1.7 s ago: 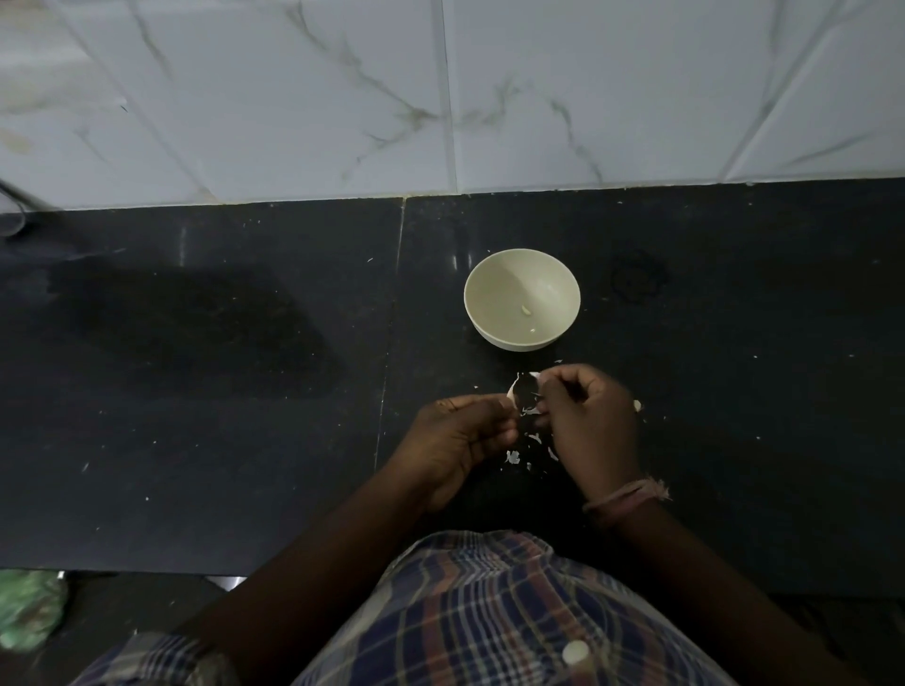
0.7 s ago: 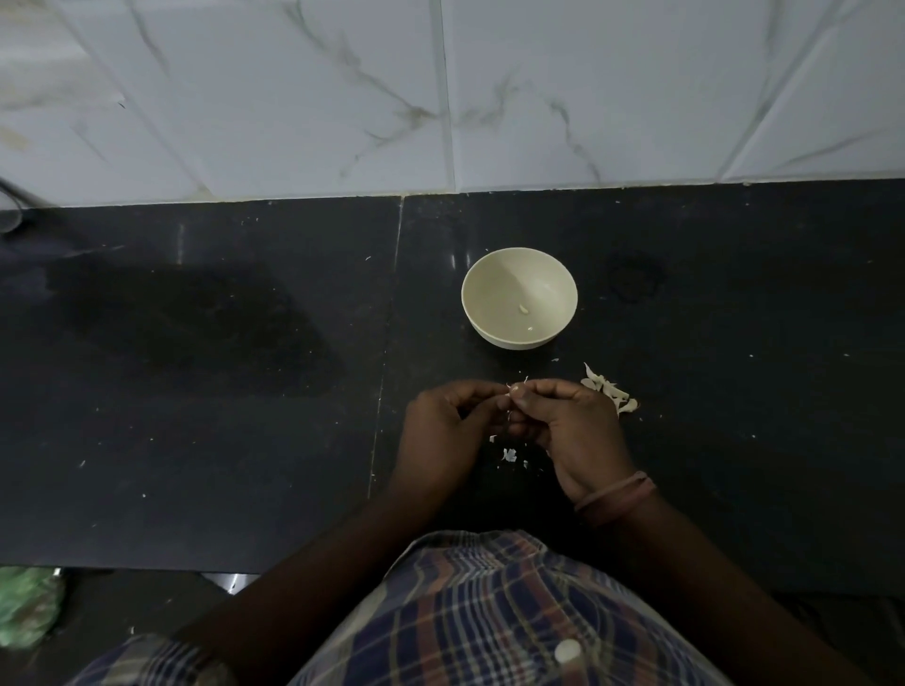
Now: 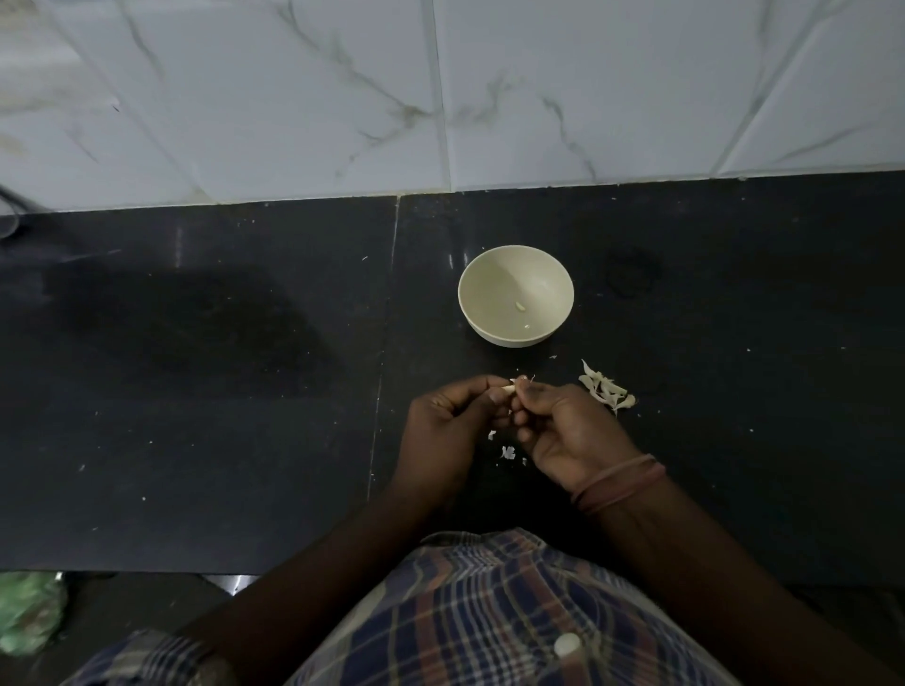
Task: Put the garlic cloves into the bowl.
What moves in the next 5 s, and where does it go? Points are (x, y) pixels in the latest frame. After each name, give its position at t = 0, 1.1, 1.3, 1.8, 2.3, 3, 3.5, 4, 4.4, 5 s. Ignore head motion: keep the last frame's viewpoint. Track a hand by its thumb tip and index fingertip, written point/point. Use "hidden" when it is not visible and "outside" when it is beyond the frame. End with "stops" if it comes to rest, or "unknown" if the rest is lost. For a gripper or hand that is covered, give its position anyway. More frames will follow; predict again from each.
plump garlic clove: (509, 389) (493, 381) (497, 382) (493, 379) (498, 379) (505, 397) (499, 397) (477, 386) (492, 399) (506, 392)
left hand: (497, 396)/(515, 388) (484, 384)/(508, 389) (484, 386)/(505, 389) (492, 393)/(497, 376) (494, 392)/(498, 378) (495, 406)/(505, 394) (492, 409)/(497, 396) (472, 393)/(479, 376) (491, 407)/(497, 388) (500, 404)/(501, 391)
right hand: (513, 387)/(512, 393) (523, 385)/(523, 375) (514, 386)/(503, 364) (506, 385)/(499, 380) (511, 382)/(504, 374) (513, 402)/(513, 417) (515, 396)/(508, 402) (527, 383)/(519, 414) (522, 400)/(515, 385) (514, 394)/(513, 392)

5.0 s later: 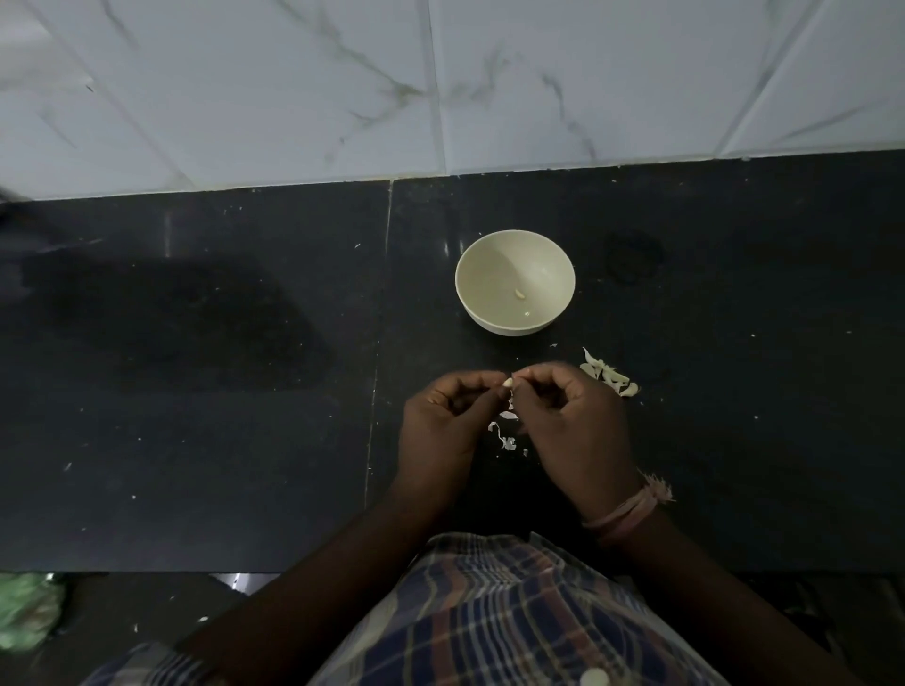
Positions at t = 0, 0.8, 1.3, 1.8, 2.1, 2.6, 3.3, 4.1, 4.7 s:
plump garlic clove: (508, 382) (511, 380) (515, 381) (495, 373) (495, 380) (510, 375) (526, 372) (516, 378) (508, 374)
left hand: (501, 394)/(502, 382) (500, 388)/(506, 368) (505, 389)/(510, 379) (486, 384)/(493, 373) (489, 386)/(494, 379) (488, 389)/(495, 377) (495, 387)/(505, 383) (510, 394)/(520, 378) (504, 388)/(511, 373)
right hand: (516, 384)/(514, 382) (518, 385)/(517, 391) (521, 384)/(517, 392) (552, 362)/(539, 388) (530, 381)/(525, 369) (513, 387)/(516, 376) (532, 376)/(512, 371) (530, 387)/(527, 363) (528, 379)/(524, 371)

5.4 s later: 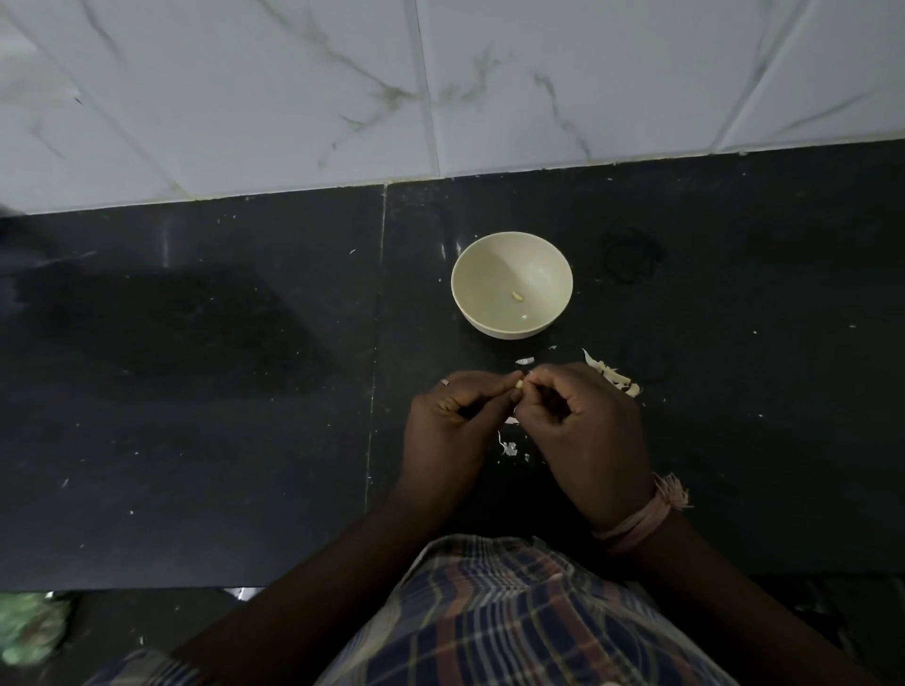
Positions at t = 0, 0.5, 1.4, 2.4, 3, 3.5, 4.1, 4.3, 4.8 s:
left hand: (514, 396)/(521, 375) (513, 395)/(520, 379) (496, 391)/(504, 371) (494, 393)/(504, 389) (506, 392)/(513, 387) (506, 385)/(518, 368) (497, 386)/(504, 370) (497, 388)/(503, 370) (511, 392)/(516, 380)
right hand: (531, 390)/(528, 386) (527, 383)/(528, 385) (553, 402)/(535, 391) (516, 396)/(514, 388) (519, 404)/(523, 403) (559, 367)/(543, 379) (528, 379)/(520, 364) (522, 384)/(519, 374) (528, 392)/(530, 397)

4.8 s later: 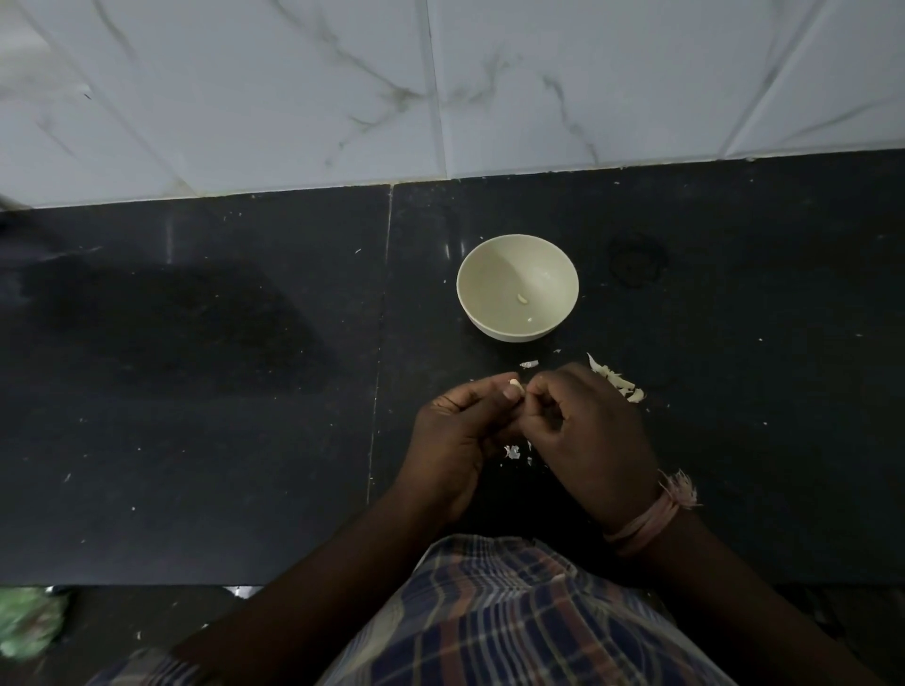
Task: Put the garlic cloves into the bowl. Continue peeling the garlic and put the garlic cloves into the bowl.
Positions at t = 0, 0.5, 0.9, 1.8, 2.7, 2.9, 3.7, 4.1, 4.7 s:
plump garlic clove: (516, 385) (514, 393) (511, 388) (512, 386) (504, 374) (511, 368) (519, 335) (534, 318) (503, 285)
left hand: (516, 395)/(520, 383) (509, 395)/(518, 378) (506, 393)/(512, 377) (514, 394)/(517, 380) (506, 375)/(525, 357) (510, 368)/(526, 359) (507, 335)/(502, 326) (479, 324)/(491, 307) (549, 386)/(559, 377)
right hand: (533, 396)/(535, 401) (524, 401)/(527, 401) (538, 381)/(542, 395) (522, 399)/(529, 401) (526, 366)/(512, 330) (516, 363)/(499, 343) (541, 333)/(518, 327) (545, 312)/(540, 299) (656, 369)/(649, 359)

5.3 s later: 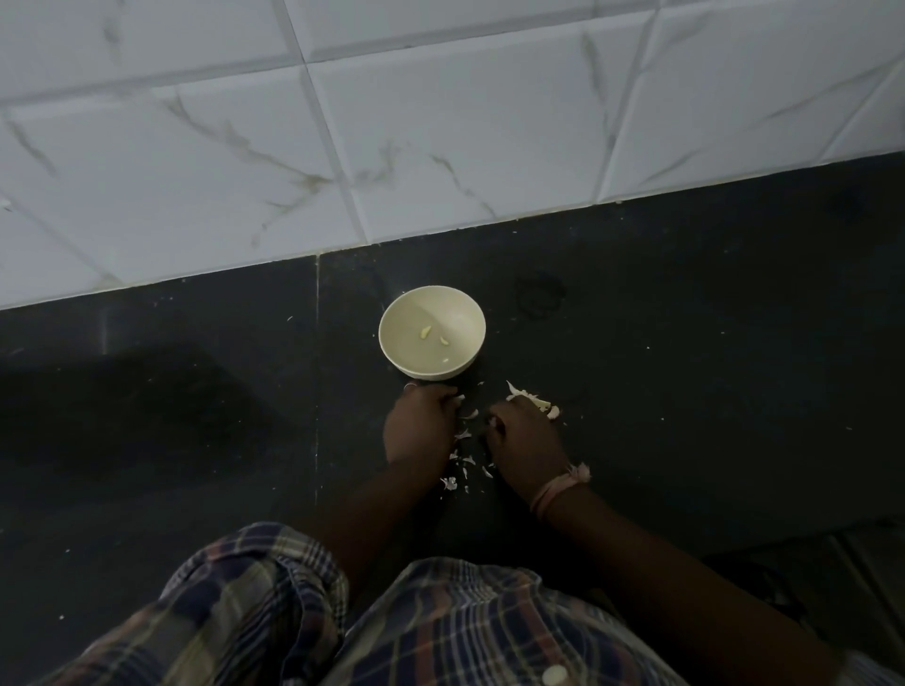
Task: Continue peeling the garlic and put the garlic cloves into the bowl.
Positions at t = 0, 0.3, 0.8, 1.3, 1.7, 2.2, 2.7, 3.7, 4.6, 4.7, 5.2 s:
slender garlic clove: hidden hidden hidden (444, 429) (447, 430) (438, 420) (440, 434) (444, 430) (448, 440) (441, 437) (425, 434)
left hand: (458, 397)/(460, 390) (453, 417)/(453, 419) (442, 433)/(457, 431) (442, 441)/(442, 428) (448, 439)/(449, 426) (441, 429)/(438, 421) (439, 447)/(439, 439) (440, 440)/(442, 431) (449, 450)/(447, 441) (443, 446)/(439, 436) (427, 442)/(424, 428)
right hand: (493, 427)/(497, 432) (475, 428)/(480, 437) (467, 438)/(460, 442) (454, 437)/(447, 425) (461, 430)/(452, 423) (445, 421)/(441, 421) (444, 442)/(439, 441) (447, 432)/(441, 434) (457, 433)/(449, 439) (450, 432)/(443, 439) (460, 424)/(456, 432)

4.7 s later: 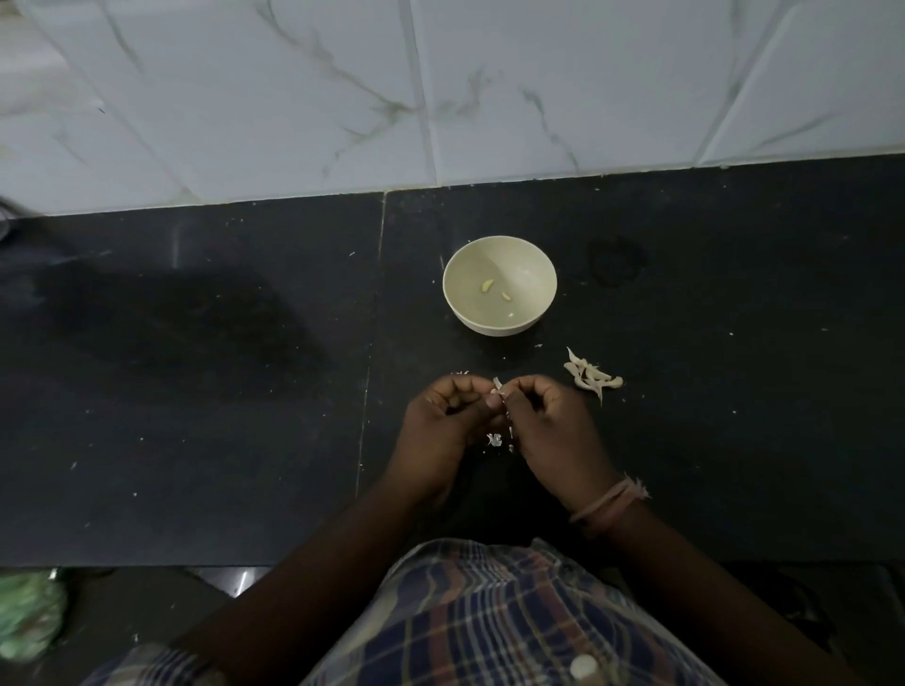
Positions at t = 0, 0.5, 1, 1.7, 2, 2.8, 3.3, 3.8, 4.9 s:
slender garlic clove: (498, 392) (480, 386) (489, 384) (491, 380) (495, 382) (502, 393) (500, 393) (484, 378) (492, 390)
left hand: (499, 401)/(496, 390) (482, 394)/(481, 381) (487, 394)/(489, 378) (494, 392)/(492, 376) (490, 396)/(492, 385) (499, 397)/(503, 389) (500, 399)/(506, 388) (485, 387)/(496, 370) (491, 396)/(501, 380)
right hand: (507, 389)/(498, 394) (518, 381)/(513, 390) (512, 383)/(502, 373) (502, 384)/(502, 387) (505, 395)/(500, 393) (509, 409)/(510, 407) (515, 382)/(514, 383) (504, 381)/(498, 372) (536, 382)/(516, 380)

